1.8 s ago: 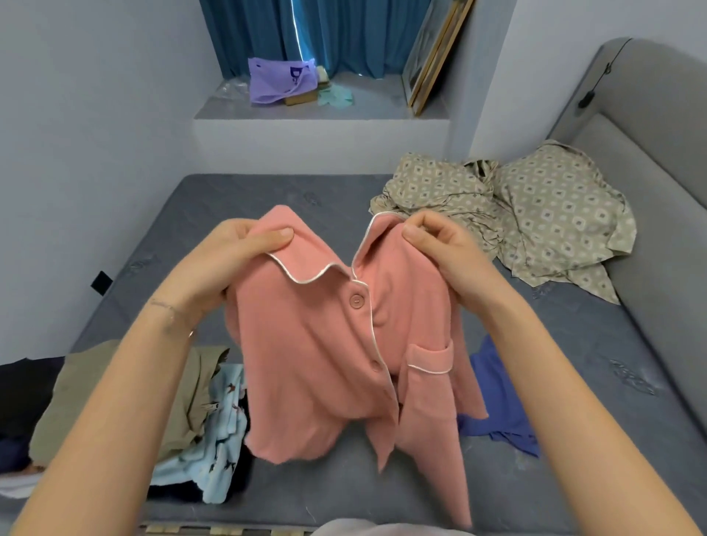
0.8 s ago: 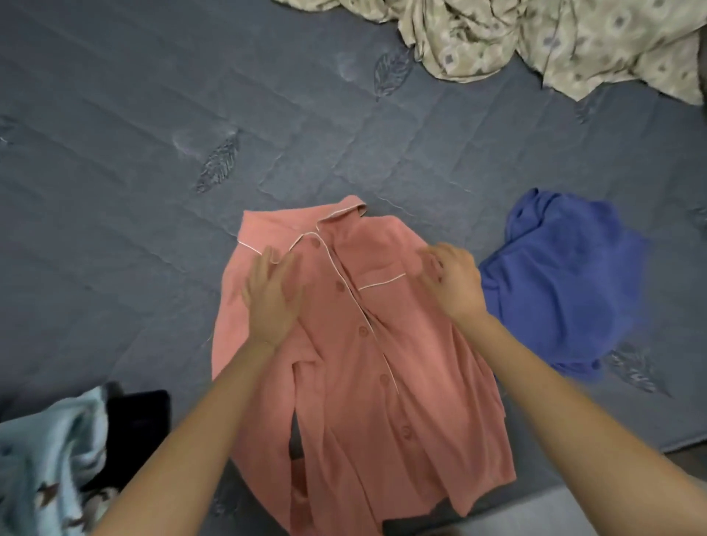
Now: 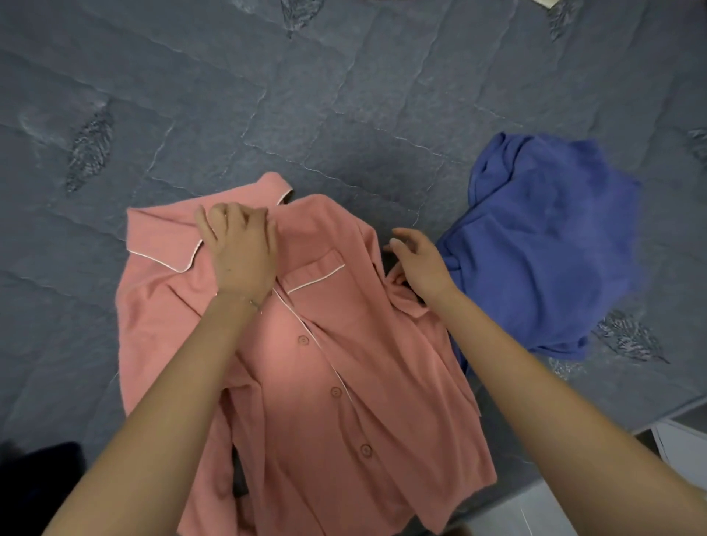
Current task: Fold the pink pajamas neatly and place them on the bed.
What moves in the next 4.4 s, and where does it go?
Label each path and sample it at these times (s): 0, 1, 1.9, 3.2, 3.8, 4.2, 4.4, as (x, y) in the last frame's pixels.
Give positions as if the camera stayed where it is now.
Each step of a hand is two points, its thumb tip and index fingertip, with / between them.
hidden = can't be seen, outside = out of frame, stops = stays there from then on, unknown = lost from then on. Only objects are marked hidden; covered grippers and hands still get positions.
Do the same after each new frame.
pink pajama shirt: (309, 359) (320, 351) (335, 348) (444, 346) (441, 344) (341, 319) (333, 367)
left hand: (265, 220)/(254, 216) (368, 238)/(359, 249) (382, 209)/(379, 208) (562, 183)/(564, 189) (517, 169)/(519, 152) (490, 243)/(479, 214) (342, 241)/(342, 238)
right hand: (395, 241)/(393, 231) (380, 249)/(395, 249) (387, 255)/(371, 247) (603, 221)/(612, 233) (621, 211)/(607, 227) (506, 203)/(470, 216) (419, 250)/(411, 230)

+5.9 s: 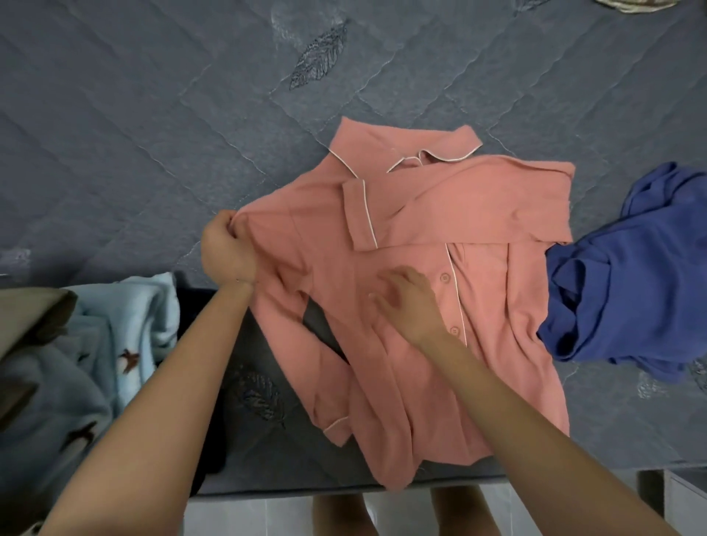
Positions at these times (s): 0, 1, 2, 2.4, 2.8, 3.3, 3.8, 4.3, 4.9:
pink pajama shirt: (403, 298) (417, 303) (429, 326) (426, 320) (434, 333) (432, 332) (424, 322) (420, 314) (425, 319)
left hand: (236, 221)/(245, 233) (400, 409)/(363, 381) (354, 444)/(352, 457) (356, 466)/(352, 474) (337, 456)/(338, 472) (351, 466)/(353, 485) (415, 446)/(399, 415) (484, 436)/(477, 436) (492, 442)/(475, 450)
right hand: (374, 296)/(380, 278) (478, 368)/(503, 331) (528, 407)/(538, 412) (526, 432)/(527, 426) (532, 417)/(535, 398) (544, 413)/(533, 411) (511, 432)/(535, 410) (542, 429)/(542, 439) (526, 426)/(522, 434)

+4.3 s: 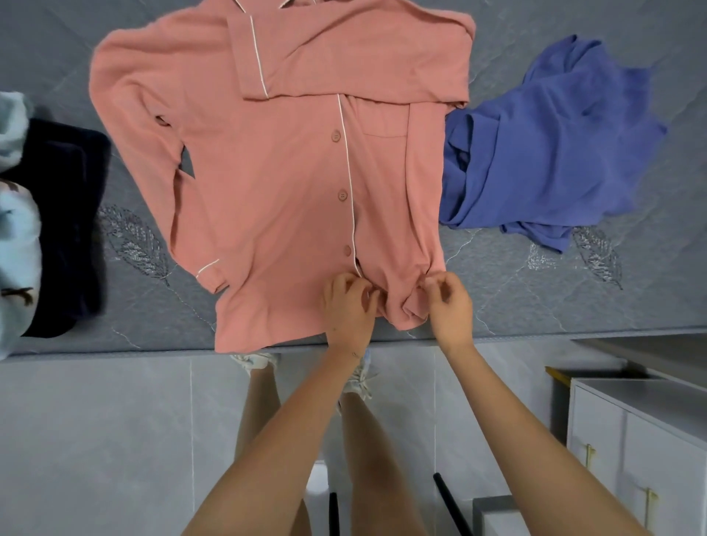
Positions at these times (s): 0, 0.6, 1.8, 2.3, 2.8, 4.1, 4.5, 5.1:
pink pajama shirt: (309, 164) (310, 162) (301, 157) (290, 134) (290, 117) (238, 83) (246, 101) (225, 111)
left hand: (374, 296)/(367, 295) (376, 292)/(365, 308) (257, 223)/(246, 226) (153, 129)/(138, 119) (99, 83)/(80, 75) (108, 85)/(100, 97) (111, 117)/(99, 118) (71, 98)/(67, 116)
right hand: (428, 285)/(425, 292) (411, 279)/(405, 285) (305, 239)/(314, 205) (215, 151)/(227, 116) (180, 104)/(184, 65) (132, 67)/(130, 56) (144, 89)/(143, 74) (108, 44)/(108, 5)

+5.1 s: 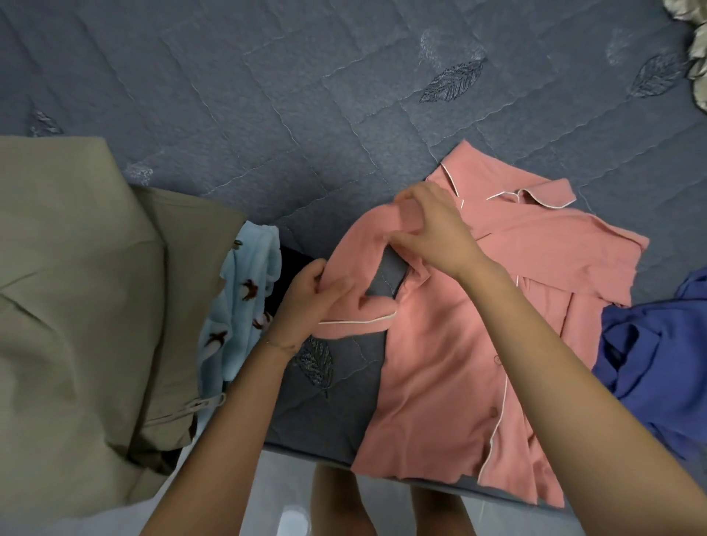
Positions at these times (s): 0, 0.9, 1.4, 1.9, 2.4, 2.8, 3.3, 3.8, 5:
pink pajama shirt: (481, 332) (527, 326) (523, 316) (529, 311) (517, 312) (508, 313) (504, 316) (498, 324) (532, 321)
left hand: (353, 280)/(340, 288) (519, 255)/(529, 242) (480, 247)/(475, 220) (507, 225)/(500, 231) (440, 202)/(415, 211) (453, 228)/(443, 205) (473, 340)/(471, 305) (435, 423)/(423, 390) (484, 373)/(467, 356)
right hand: (385, 239)/(394, 211) (568, 263)/(568, 264) (627, 254)/(627, 268) (612, 254)/(629, 274) (602, 234)/(617, 257) (573, 254)/(614, 231) (520, 338)/(538, 300) (508, 440)/(521, 406) (560, 376)/(555, 377)

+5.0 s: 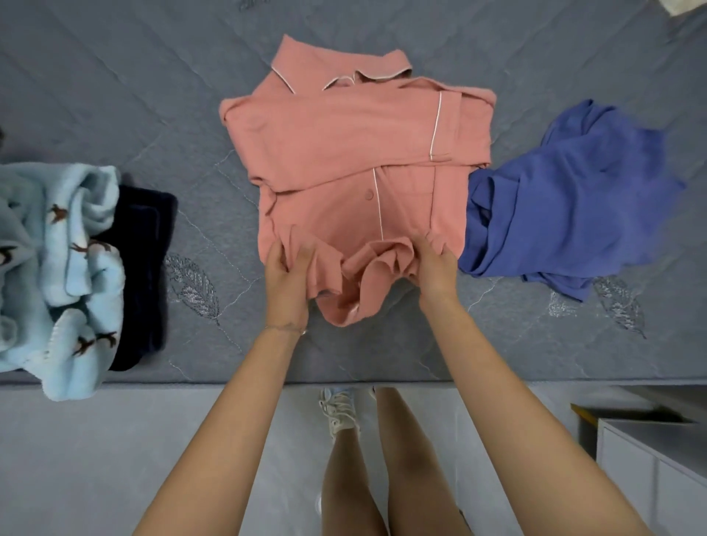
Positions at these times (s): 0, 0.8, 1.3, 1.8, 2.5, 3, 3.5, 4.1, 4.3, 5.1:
pink pajama shirt: (359, 182) (362, 109) (354, 99) (350, 105) (346, 99) (349, 109) (342, 103) (282, 71) (285, 86) (283, 105)
left hand: (313, 239)/(304, 232) (246, 58)/(250, 53) (321, 91)/(305, 60) (289, 157)/(272, 130) (220, 155)/(220, 166) (360, 142)/(354, 114) (367, 145)/(363, 122) (283, 81)/(279, 89) (264, 132)/(259, 126) (238, 135)/(243, 149)
right hand: (411, 234)/(411, 239) (456, 43)/(455, 39) (417, 63)/(442, 46) (435, 135)/(460, 131) (478, 125)/(480, 141) (448, 126)/(481, 136) (429, 100)/(443, 80) (281, 67)/(273, 62) (298, 77)/(291, 68) (316, 99)/(332, 99)

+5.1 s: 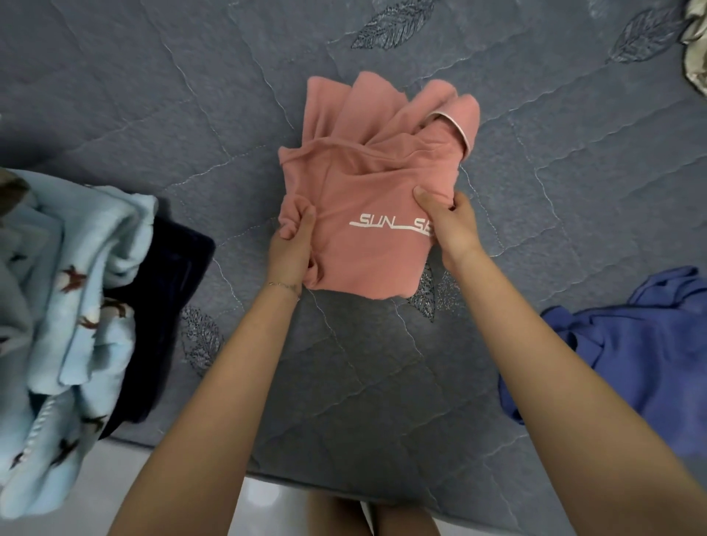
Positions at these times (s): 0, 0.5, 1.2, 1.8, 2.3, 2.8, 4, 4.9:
pink pajama shirt: (373, 188) (401, 313) (356, 314) (333, 410) hidden hidden outside hidden
left hand: (311, 207)/(312, 224) (345, 284)/(343, 280) (299, 327)/(276, 322) (254, 402)/(259, 387) unknown
right hand: (413, 193)/(428, 192) (413, 354)/(432, 342) (394, 333)/(462, 299) (413, 406)/(417, 387) unknown

